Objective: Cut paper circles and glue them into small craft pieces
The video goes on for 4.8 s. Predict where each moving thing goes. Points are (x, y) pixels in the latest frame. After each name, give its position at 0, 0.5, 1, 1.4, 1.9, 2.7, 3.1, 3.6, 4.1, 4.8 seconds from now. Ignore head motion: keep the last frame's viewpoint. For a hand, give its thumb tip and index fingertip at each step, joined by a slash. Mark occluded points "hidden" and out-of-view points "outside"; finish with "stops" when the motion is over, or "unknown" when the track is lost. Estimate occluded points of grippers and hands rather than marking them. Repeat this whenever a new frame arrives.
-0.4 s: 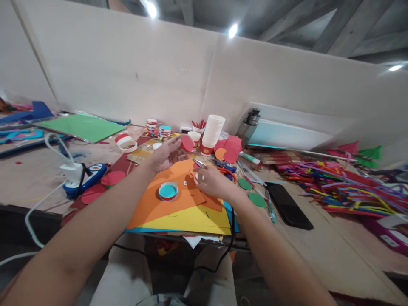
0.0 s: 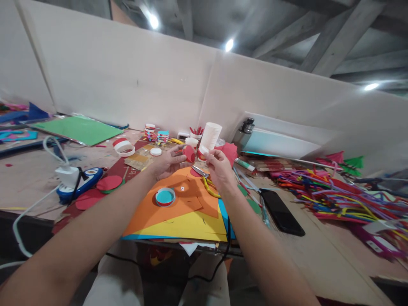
red paper circle: (189, 154) (192, 155) (191, 155) (192, 156) (192, 155) (194, 159) (194, 159) (193, 159) (194, 158) (187, 163)
red and white paper cup base: (205, 152) (199, 154) (196, 154) (197, 155) (198, 155) (200, 158) (199, 158) (198, 159) (200, 158) (205, 158)
left hand: (188, 157)/(190, 147) (193, 161)/(195, 147) (193, 162)/(195, 148) (195, 163)/(197, 148) (195, 164)/(197, 148) (196, 161)/(200, 151) (196, 163)/(200, 153) (197, 165)/(202, 154) (196, 164)/(201, 152) (189, 160)/(193, 156)
right hand: (204, 153)/(209, 154) (198, 160)/(202, 149) (195, 162)/(199, 151) (197, 161)/(199, 154) (197, 161)/(200, 149) (199, 159)/(202, 154) (198, 161)/(200, 153) (197, 161)/(201, 154) (200, 159)/(204, 153) (209, 156)/(205, 157)

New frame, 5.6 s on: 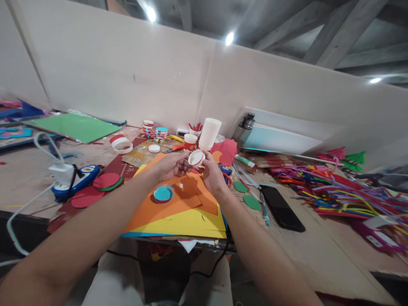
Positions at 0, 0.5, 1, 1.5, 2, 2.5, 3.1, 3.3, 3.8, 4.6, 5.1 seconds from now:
scissors with yellow and red handles: (203, 174) (204, 174) (200, 166) (197, 167) (200, 167) (202, 167) (201, 167) (202, 168) (201, 168) (202, 167) (204, 167)
red and white paper cup base: (196, 158) (183, 152) (181, 144) (179, 142) (183, 144) (183, 144) (183, 143) (183, 143) (180, 141) (183, 140) (186, 143)
left hand: (191, 153)/(191, 161) (182, 152)/(180, 152) (180, 139)/(177, 144) (181, 141)/(177, 138) (187, 149)/(181, 135) (186, 149)/(181, 136) (188, 149)/(184, 136) (189, 152)/(186, 137) (184, 147)/(176, 132) (177, 139)/(178, 136) (183, 146)/(181, 133)
right hand: (201, 160)/(197, 152) (210, 172)/(210, 169) (207, 171)/(205, 161) (195, 170)/(193, 158) (192, 168)/(193, 159) stops

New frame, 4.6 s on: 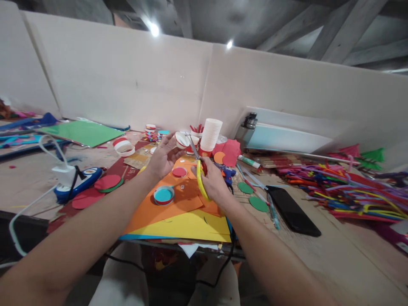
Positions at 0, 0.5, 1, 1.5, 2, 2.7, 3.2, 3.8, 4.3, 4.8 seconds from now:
red and white paper cup base: (182, 139) (185, 141) (184, 140) (184, 142) (183, 142) (180, 141) (182, 143) (183, 147) (177, 146) (184, 148)
left hand: (176, 138)/(177, 135) (182, 145)/(180, 132) (180, 142)/(179, 133) (179, 141)/(182, 137) (177, 137)/(181, 139) (173, 134)/(180, 138) (175, 134)/(183, 141) (174, 133)/(185, 143) (170, 129)/(182, 142) (177, 135)/(185, 144)

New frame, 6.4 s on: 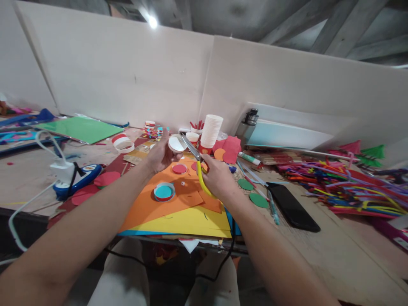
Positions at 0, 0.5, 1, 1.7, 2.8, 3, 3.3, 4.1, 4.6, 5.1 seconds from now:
scissors with yellow and red handles: (199, 159) (200, 159) (199, 159) (198, 160) (202, 165) (202, 173) (201, 176) stops
red and white paper cup base: (177, 144) (181, 146) (177, 144) (177, 146) (176, 148) (184, 148) (187, 150) (195, 153) (189, 165) (187, 164)
left hand: (167, 124)/(182, 140) (175, 129)/(183, 144) (168, 125)/(182, 138) (171, 126)/(181, 145) (172, 126)/(182, 147) (180, 140)/(186, 140) (186, 156)/(190, 140) (182, 145)/(182, 154) (179, 165)/(174, 169) (177, 168)/(177, 163)
right hand: (199, 167)/(199, 159) (200, 167)/(199, 156) (200, 167)/(199, 158) (198, 167)/(198, 158) (202, 169)/(199, 165) (203, 176)/(205, 174) (201, 177)/(204, 176) (191, 159)/(192, 144) (186, 169)/(188, 161) (185, 169)/(188, 161)

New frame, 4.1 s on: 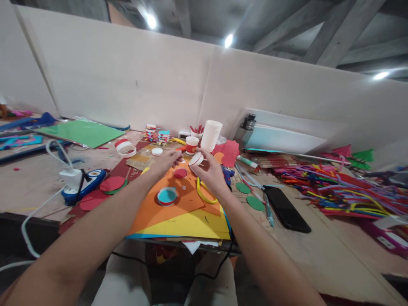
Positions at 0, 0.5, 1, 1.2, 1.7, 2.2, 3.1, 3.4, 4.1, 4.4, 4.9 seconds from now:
red paper circle: (180, 173) (180, 174) (181, 172) (182, 169) (186, 160) (189, 156) hidden hidden hidden hidden hidden
red and white paper cup base: (196, 160) (189, 169) (188, 169) (190, 166) (191, 161) (193, 159) (190, 159) (185, 158) (190, 159) (187, 156) (193, 161)
left hand: (183, 151)/(183, 159) (180, 170)/(175, 173) (178, 172)/(179, 168) (180, 168)/(179, 163) (186, 156)/(187, 156) (189, 161)/(192, 151) (190, 161)/(194, 154) (185, 160)/(190, 153) (185, 154)/(193, 152) (182, 150)/(191, 153) (190, 156)/(195, 155)
right hand: (192, 166)/(194, 150) (187, 174)/(189, 165) (186, 174)/(188, 166) (187, 170)/(190, 163) (188, 166)/(193, 157) (189, 164)/(195, 155) (190, 164)/(193, 153) (198, 159)/(198, 155) (191, 164)/(195, 156) (198, 159)/(200, 156) (193, 164)/(194, 154)

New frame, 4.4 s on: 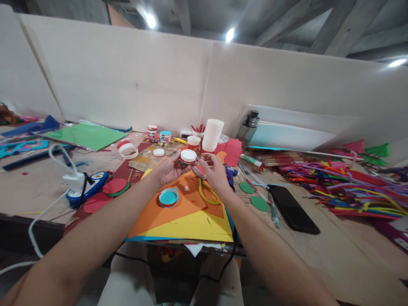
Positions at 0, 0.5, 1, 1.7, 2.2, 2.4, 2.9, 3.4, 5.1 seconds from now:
red and white paper cup base: (188, 156) (195, 161) (194, 159) (196, 159) (194, 160) (195, 161) (193, 164) (186, 162) (179, 158)
left hand: (183, 150)/(192, 153) (191, 156)/(196, 156) (195, 162)/(197, 153) (194, 159)/(199, 154) (191, 155)/(195, 157) (192, 156)/(196, 160) (196, 166)/(200, 160) (192, 164)/(194, 158) (185, 159)/(186, 153)
right hand: (199, 160)/(201, 156) (195, 165)/(195, 154) (197, 165)/(197, 151) (200, 161)/(200, 162) (199, 160)/(203, 155) (193, 165)/(199, 153) (191, 172)/(193, 156) (209, 167)/(213, 156) (277, 206)/(295, 207)

